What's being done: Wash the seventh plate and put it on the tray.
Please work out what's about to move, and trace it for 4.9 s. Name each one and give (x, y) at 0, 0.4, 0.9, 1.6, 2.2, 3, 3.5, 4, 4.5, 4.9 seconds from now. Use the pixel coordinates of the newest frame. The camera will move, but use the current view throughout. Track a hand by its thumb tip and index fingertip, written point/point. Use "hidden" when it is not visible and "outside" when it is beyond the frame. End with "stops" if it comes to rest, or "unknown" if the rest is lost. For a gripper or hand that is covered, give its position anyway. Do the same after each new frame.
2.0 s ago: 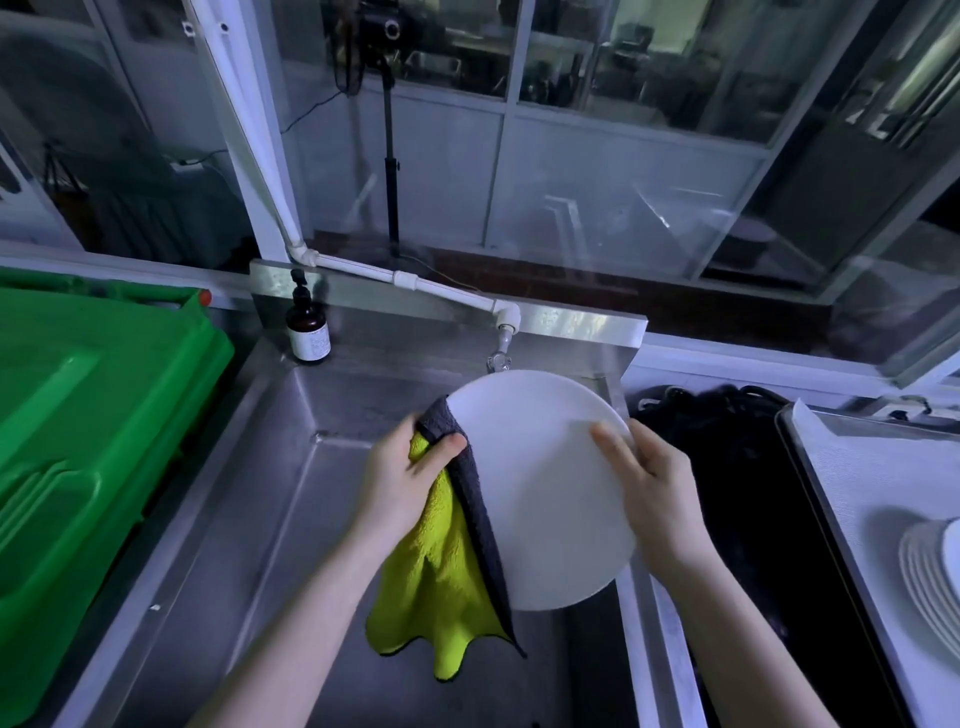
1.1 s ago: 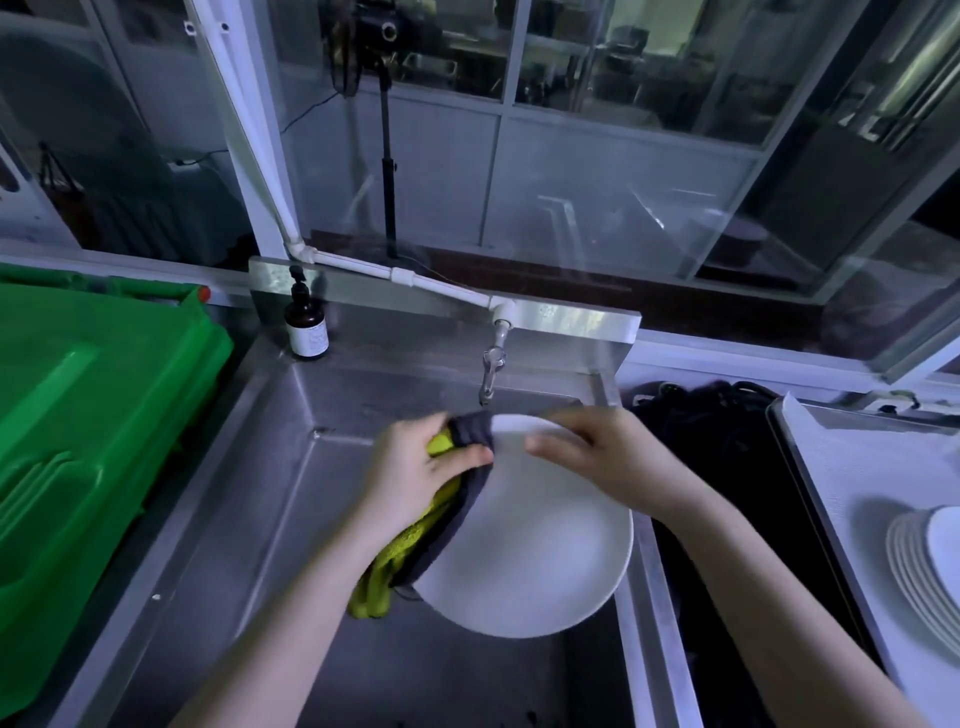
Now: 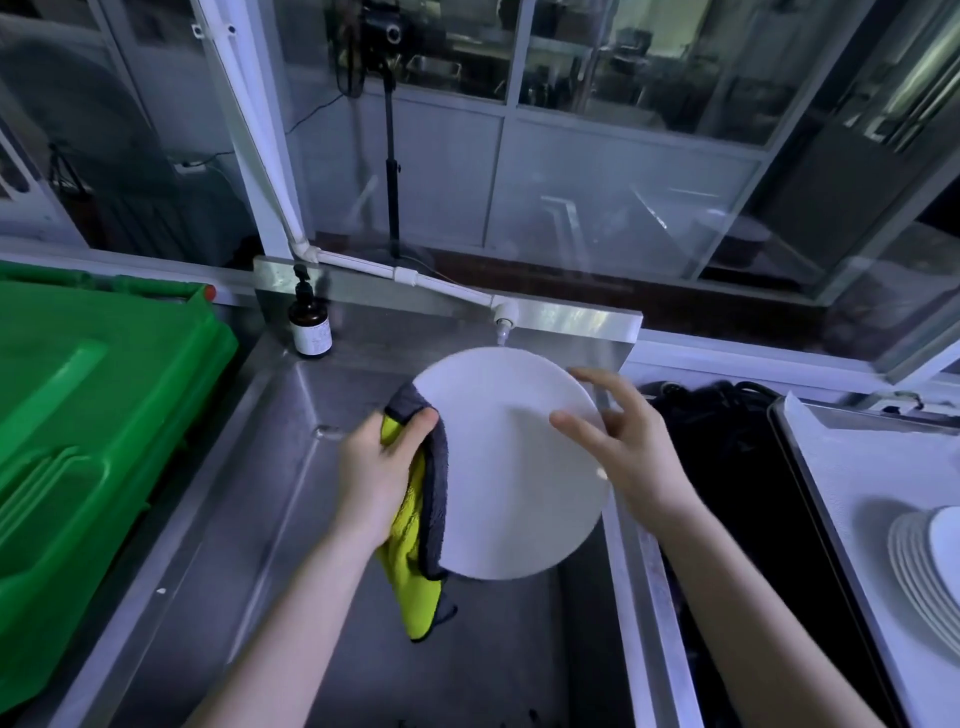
white round plate: (502, 462) (511, 480) (509, 472) (514, 509) (503, 449) (502, 483) (504, 501) (503, 521) (492, 475) (502, 476)
yellow and gray cloth: (415, 513) (405, 523) (427, 551) (407, 534) (419, 544) (413, 563) (401, 495) (407, 524) (409, 553) (408, 515)
left hand: (429, 409)/(424, 428) (435, 430)/(431, 441) (434, 423)/(433, 434) (449, 445)/(443, 449) (425, 412)/(420, 415) (427, 439)/(416, 418) (450, 418)/(446, 413) (474, 435)/(468, 426) (415, 415)/(410, 439) (426, 424)/(425, 441)
right hand: (552, 417)/(561, 386) (559, 398)/(583, 443) (566, 389)/(601, 442) (536, 410)/(577, 448) (592, 389)/(592, 445) (586, 423)/(575, 452) (528, 406)/(548, 437) (502, 429)/(528, 439) (545, 417)/(543, 431) (556, 404)/(553, 428)

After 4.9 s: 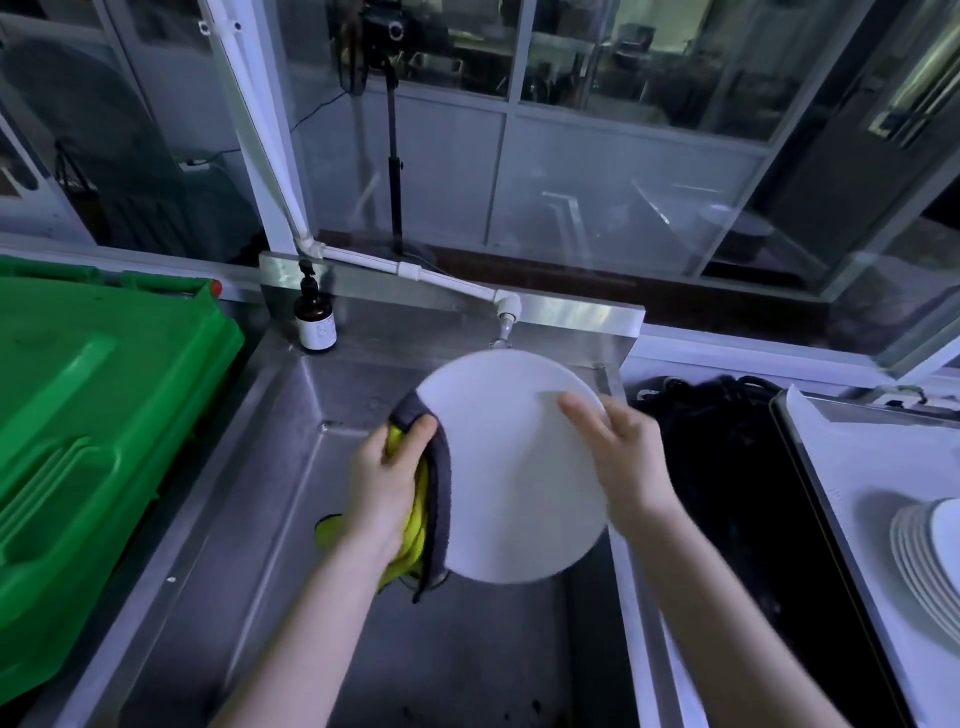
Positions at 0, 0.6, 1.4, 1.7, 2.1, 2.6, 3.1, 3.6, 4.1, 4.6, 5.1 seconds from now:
white round plate: (507, 465) (513, 498) (487, 429) (463, 465) (489, 469) (495, 465) (512, 423) (516, 433) (518, 428) (522, 416) (532, 440)
yellow and gray cloth: (414, 503) (409, 514) (400, 481) (416, 470) (441, 452) (455, 477) (444, 456) (451, 462) (476, 456) (470, 432) (439, 548)
left hand: (432, 414)/(431, 430) (451, 425)/(448, 434) (397, 379)/(401, 393) unknown
right hand: (560, 394)/(557, 418) (538, 398)/(559, 436) (525, 482)/(471, 476) (483, 497)/(469, 489) (501, 451)/(484, 441) (517, 452)/(497, 434) (557, 417)/(530, 403) (557, 429)/(530, 415) (560, 428)/(533, 414) (572, 416)/(543, 401) (590, 433)/(558, 425)

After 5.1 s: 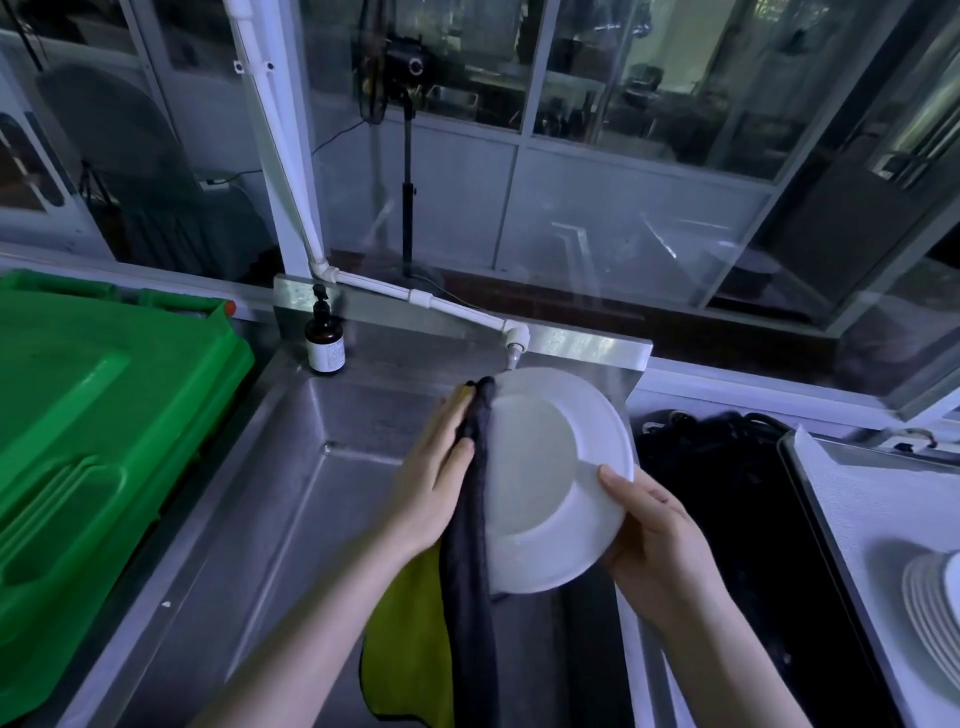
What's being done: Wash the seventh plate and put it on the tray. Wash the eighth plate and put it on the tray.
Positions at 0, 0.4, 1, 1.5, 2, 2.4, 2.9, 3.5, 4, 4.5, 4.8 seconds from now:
white round plate: (540, 479) (518, 459) (558, 455) (579, 464) (609, 511) (715, 503) outside outside outside outside outside
yellow and gray cloth: (442, 585) (458, 490) (454, 567) (461, 537) (494, 603) (612, 625) (839, 675) (924, 673) (889, 670) (875, 676) (898, 654)
left hand: (465, 439)/(469, 392) (549, 507)/(554, 442) (463, 445)/(457, 397) (472, 442)/(470, 405) (537, 495)/(534, 454) (635, 485)/(667, 443) (890, 549)/(898, 471) outside outside outside/(947, 552) (934, 546)/(946, 523)
right hand: (599, 475)/(566, 464) (569, 461)/(537, 445) (627, 456)/(599, 428) (606, 478)/(589, 470) (617, 579)/(582, 543) (766, 582)/(747, 502) outside outside outside outside outside/(955, 593)

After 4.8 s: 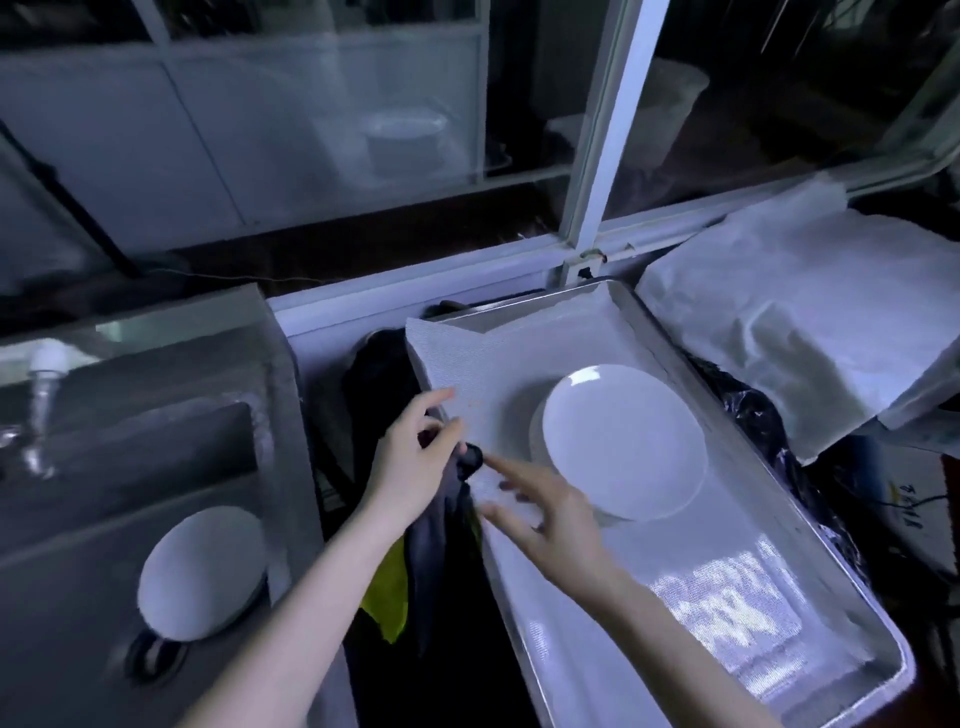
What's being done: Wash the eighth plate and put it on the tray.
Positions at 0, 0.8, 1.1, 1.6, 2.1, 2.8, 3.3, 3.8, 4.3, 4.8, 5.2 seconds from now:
yellow and gray cloth: (420, 555) outside outside (69, 617) (142, 615) (111, 611) (17, 651) outside outside outside outside
white round plate: (202, 572) (202, 572) (202, 572) (202, 572) (211, 566) (190, 566) (88, 593) outside outside outside outside
left hand: (459, 418)/(462, 391) outside outside (78, 590)/(71, 588) (156, 585)/(144, 584) (117, 592)/(109, 586) (30, 638)/(13, 619) outside outside outside outside
right hand: (479, 509)/(482, 457) outside outside (194, 549)/(210, 525) (238, 556)/(262, 522) (228, 539)/(228, 534) (149, 554)/(119, 546) (49, 579)/(23, 555) outside outside outside

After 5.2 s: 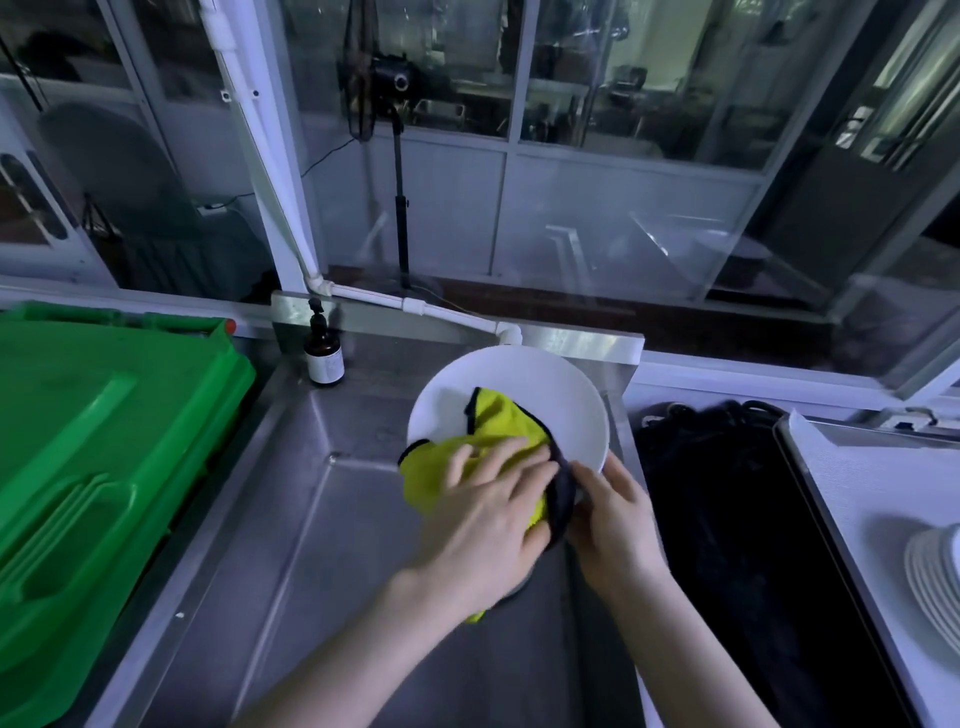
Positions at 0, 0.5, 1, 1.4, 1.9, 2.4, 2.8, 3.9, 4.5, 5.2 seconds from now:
yellow and gray cloth: (487, 468) (471, 486) (444, 516) (447, 527) (464, 479) (463, 468) (448, 527) (435, 539) (431, 524) (425, 514)
white round plate: (509, 438) (497, 435) (516, 431) (480, 458) (481, 456) (506, 461) (530, 439) (516, 527) (517, 524) (520, 513)
left hand: (542, 519)/(545, 469) (526, 510)/(547, 446) (476, 461)/(486, 400) (509, 435)/(534, 387) (520, 459)/(520, 399) (523, 491)/(526, 428) (484, 456)/(476, 398) (494, 445)/(494, 413) (493, 439)/(480, 421) (483, 429)/(458, 422)
right hand: (568, 469)/(556, 441) (560, 468)/(546, 440) (571, 458)/(560, 428) (537, 488)/(519, 450) (542, 476)/(526, 448) (552, 490)/(535, 461) (584, 465)/(572, 430) (536, 435)/(567, 467) (533, 420)/(558, 455) (524, 426)/(536, 438)

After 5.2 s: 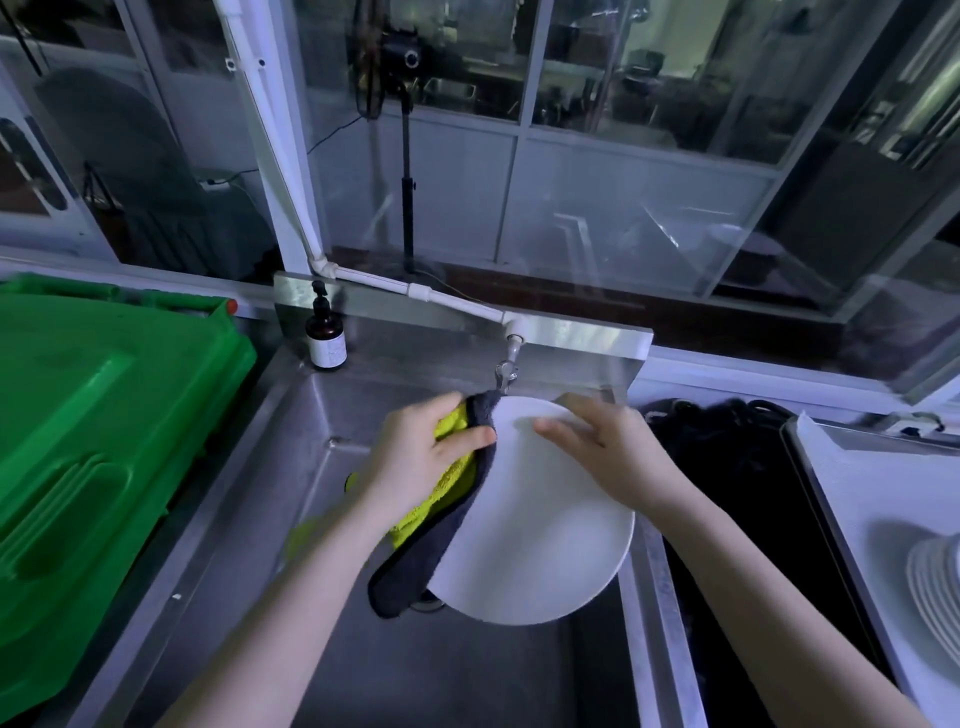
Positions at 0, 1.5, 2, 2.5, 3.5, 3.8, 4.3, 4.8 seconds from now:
yellow and gray cloth: (427, 507) (418, 544) (419, 543) (424, 505) (417, 540) (452, 545) (401, 542) (409, 528)
white round plate: (525, 510) (529, 529) (531, 535) (519, 489) (518, 474) (512, 463) (509, 531) (513, 522)
left hand: (490, 422)/(464, 415) (470, 449)/(478, 400) (480, 446)/(494, 389) (444, 441)/(435, 376) (444, 430)/(426, 372) (435, 440)/(412, 388) (451, 452)/(461, 395) (454, 448)/(462, 392)
right hand: (532, 421)/(544, 434) (561, 424)/(563, 450) (553, 425)/(559, 452) (576, 428)/(572, 431) (591, 409)/(580, 434) (587, 434)/(583, 448) (543, 434)/(554, 467) (540, 423)/(545, 442)

